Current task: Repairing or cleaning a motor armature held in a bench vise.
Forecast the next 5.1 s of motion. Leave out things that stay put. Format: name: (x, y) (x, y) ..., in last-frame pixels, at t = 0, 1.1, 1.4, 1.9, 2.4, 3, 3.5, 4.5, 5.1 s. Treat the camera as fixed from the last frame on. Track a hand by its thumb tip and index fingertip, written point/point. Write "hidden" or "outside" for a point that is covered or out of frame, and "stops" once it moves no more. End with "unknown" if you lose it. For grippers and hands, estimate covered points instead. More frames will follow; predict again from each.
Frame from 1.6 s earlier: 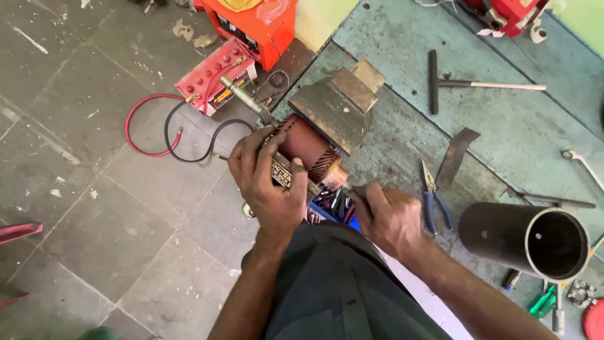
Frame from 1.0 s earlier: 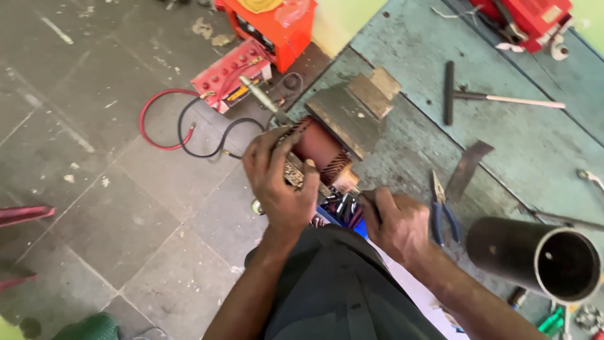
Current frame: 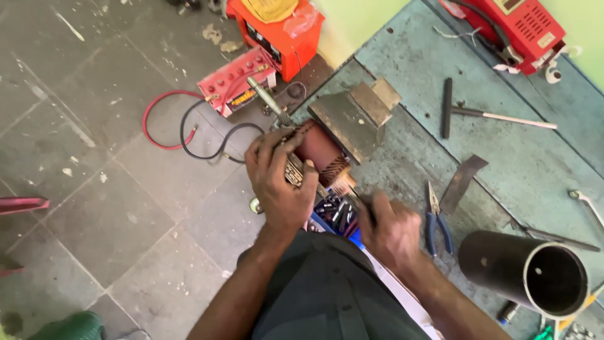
thin metal scraping blade: (360, 197) (365, 197) (363, 197) (360, 202) (360, 193) (356, 188) (357, 190) (351, 186) (351, 187)
right hand: (359, 204)/(367, 204) (367, 202)/(368, 192) (366, 204)/(369, 194) (364, 209)/(366, 201) (361, 199)/(365, 193) (358, 197)/(361, 198) (364, 202)/(365, 203) (352, 192)/(357, 195) (362, 203)/(361, 202)

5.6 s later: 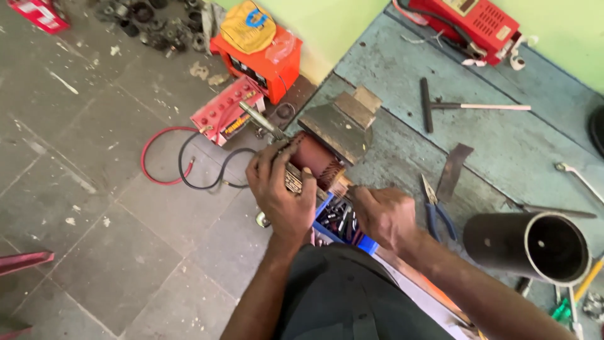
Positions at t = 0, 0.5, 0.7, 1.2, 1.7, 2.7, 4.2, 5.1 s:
right hand: (358, 201)/(363, 201) (355, 197)/(361, 195) (360, 199)/(362, 195) (361, 197)/(364, 194) (357, 196)/(359, 190) (361, 199)/(363, 195) (367, 209)/(361, 201) (359, 199)/(363, 202)

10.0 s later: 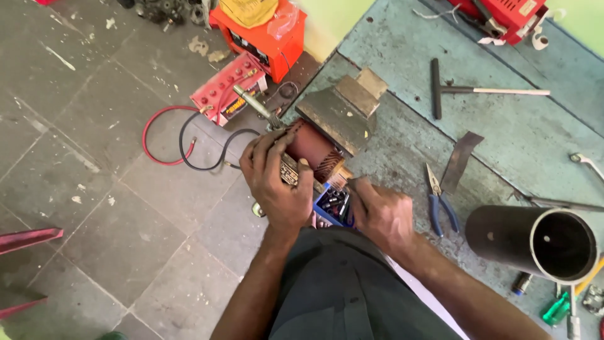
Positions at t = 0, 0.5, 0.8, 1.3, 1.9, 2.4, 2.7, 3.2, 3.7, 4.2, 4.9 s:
thin metal scraping blade: (349, 182) (350, 183) (352, 185) (349, 182) (348, 173) (393, 186) (384, 193) (349, 190) stops
left hand: (303, 161)/(289, 135) (301, 160)/(289, 134) (302, 162)/(289, 135) (303, 161)/(291, 136) (300, 156)/(291, 132) (296, 150)/(283, 125) (298, 154)/(284, 129) (297, 160)/(284, 134) stops
right hand: (353, 193)/(358, 191) (360, 197)/(358, 194) (360, 195)/(360, 194) (353, 189)/(358, 187) (352, 187)/(358, 185) (393, 201)/(394, 176) (384, 202)/(388, 180) (358, 205)/(355, 186) (356, 196)/(355, 186) (357, 194)/(354, 194) (350, 190)/(353, 189)

